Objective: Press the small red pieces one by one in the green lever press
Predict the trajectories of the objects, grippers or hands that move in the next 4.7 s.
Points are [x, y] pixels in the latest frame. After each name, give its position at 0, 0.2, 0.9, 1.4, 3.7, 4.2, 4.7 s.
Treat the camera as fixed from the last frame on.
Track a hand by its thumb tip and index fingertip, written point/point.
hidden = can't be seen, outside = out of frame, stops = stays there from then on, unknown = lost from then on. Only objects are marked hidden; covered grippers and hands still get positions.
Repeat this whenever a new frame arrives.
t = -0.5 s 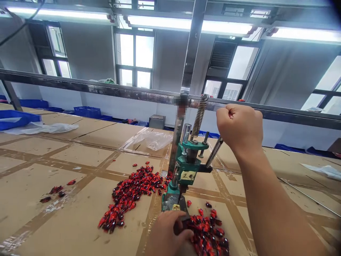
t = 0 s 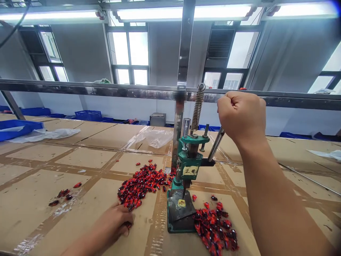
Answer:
metal press lever with red knob: [217, 143] [219, 141] [222, 138] [235, 154] [232, 152] [241, 154] [242, 153]
small red piece: hidden [144, 212] [181, 199] [181, 199] hidden hidden hidden
left hand: [129, 228]/[130, 232] [145, 213]/[147, 209] [181, 200]/[179, 199] [180, 200]/[179, 199] [155, 218]/[154, 212] [126, 219]/[127, 220] [133, 224]/[134, 225]
right hand: [226, 104]/[232, 116] [226, 104]/[232, 115] [225, 100]/[230, 111] [257, 134]/[246, 149] [245, 111]/[243, 141] [255, 119]/[249, 147] [254, 119]/[248, 148]

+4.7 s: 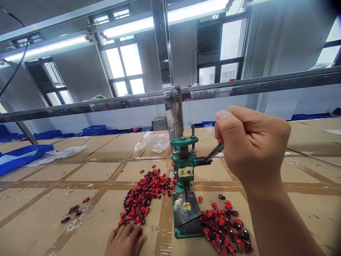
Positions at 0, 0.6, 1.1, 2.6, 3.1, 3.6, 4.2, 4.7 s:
left hand: [140, 233]/[143, 234] [185, 207]/[185, 203] [185, 203]/[187, 201] [185, 205]/[184, 202] [189, 221]/[189, 214] [151, 217]/[152, 218] [186, 201]/[175, 206] [185, 198]/[174, 206]

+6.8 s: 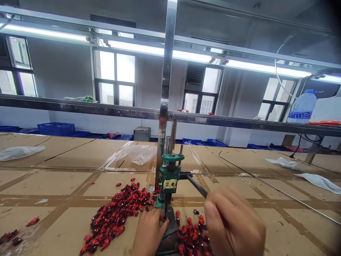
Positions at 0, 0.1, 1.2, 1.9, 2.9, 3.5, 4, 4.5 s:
metal press lever with red knob: [200, 189] [194, 168] [193, 160] [192, 158] [188, 151] [193, 154] [198, 205] [198, 194]
right hand: [204, 198]/[208, 218] [197, 142]/[209, 161] [195, 127]/[198, 141] [194, 126]/[196, 141] [180, 118]/[183, 129] [191, 121]/[193, 133] [197, 221]/[197, 227] [205, 212]/[206, 229]

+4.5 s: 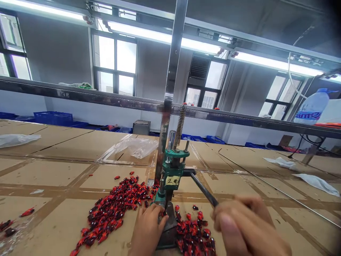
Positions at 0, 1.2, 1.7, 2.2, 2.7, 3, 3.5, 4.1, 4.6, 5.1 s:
metal press lever with red knob: [206, 193] [205, 154] [202, 154] [201, 155] [199, 156] [199, 156] [202, 155] [204, 155] [204, 180] [205, 194]
small red piece: hidden [153, 202] [165, 213] [165, 218] hidden hidden hidden hidden hidden hidden
left hand: [164, 215]/[165, 213] [154, 203]/[151, 197] [164, 216]/[165, 212] [165, 220]/[165, 215] [168, 222]/[168, 221] [156, 217]/[154, 218] [133, 211]/[138, 210] [167, 214]/[164, 214] [165, 215]/[165, 212] [163, 215]/[163, 216]
right hand: [215, 214]/[215, 231] [211, 117]/[207, 137] [209, 116]/[206, 136] unknown

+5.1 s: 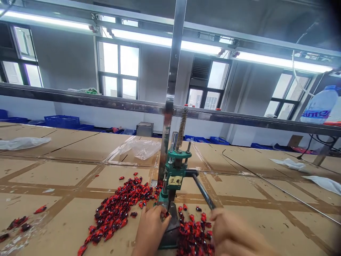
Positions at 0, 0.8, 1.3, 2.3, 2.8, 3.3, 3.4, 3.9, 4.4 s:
metal press lever with red knob: [205, 193] [207, 164] [205, 162] [200, 166] [203, 168] [208, 170] [206, 168] [212, 168] [216, 168]
small red piece: hidden [145, 202] [165, 213] [167, 213] hidden hidden hidden hidden hidden
small red piece: hidden hidden hidden hidden hidden hidden hidden [150, 200] [166, 213]
left hand: [167, 216]/[166, 217] [144, 212]/[145, 214] [167, 213]/[163, 214] [165, 214]/[165, 213] [166, 217]/[165, 215] [163, 208]/[160, 212] [151, 199]/[147, 203] [151, 200]/[149, 199] [167, 216]/[168, 211]
right hand: [219, 218]/[220, 236] [212, 131]/[216, 155] [215, 132]/[219, 157] [217, 154]/[216, 181] unknown

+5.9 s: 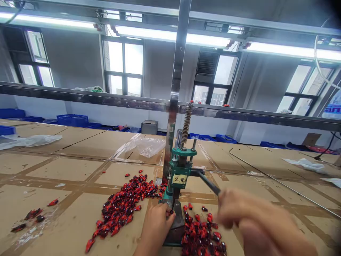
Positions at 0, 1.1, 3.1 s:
metal press lever with red knob: [212, 186] [216, 163] [210, 185]
right hand: [229, 207]/[213, 222] [225, 126]/[219, 149] [223, 181]/[216, 202]

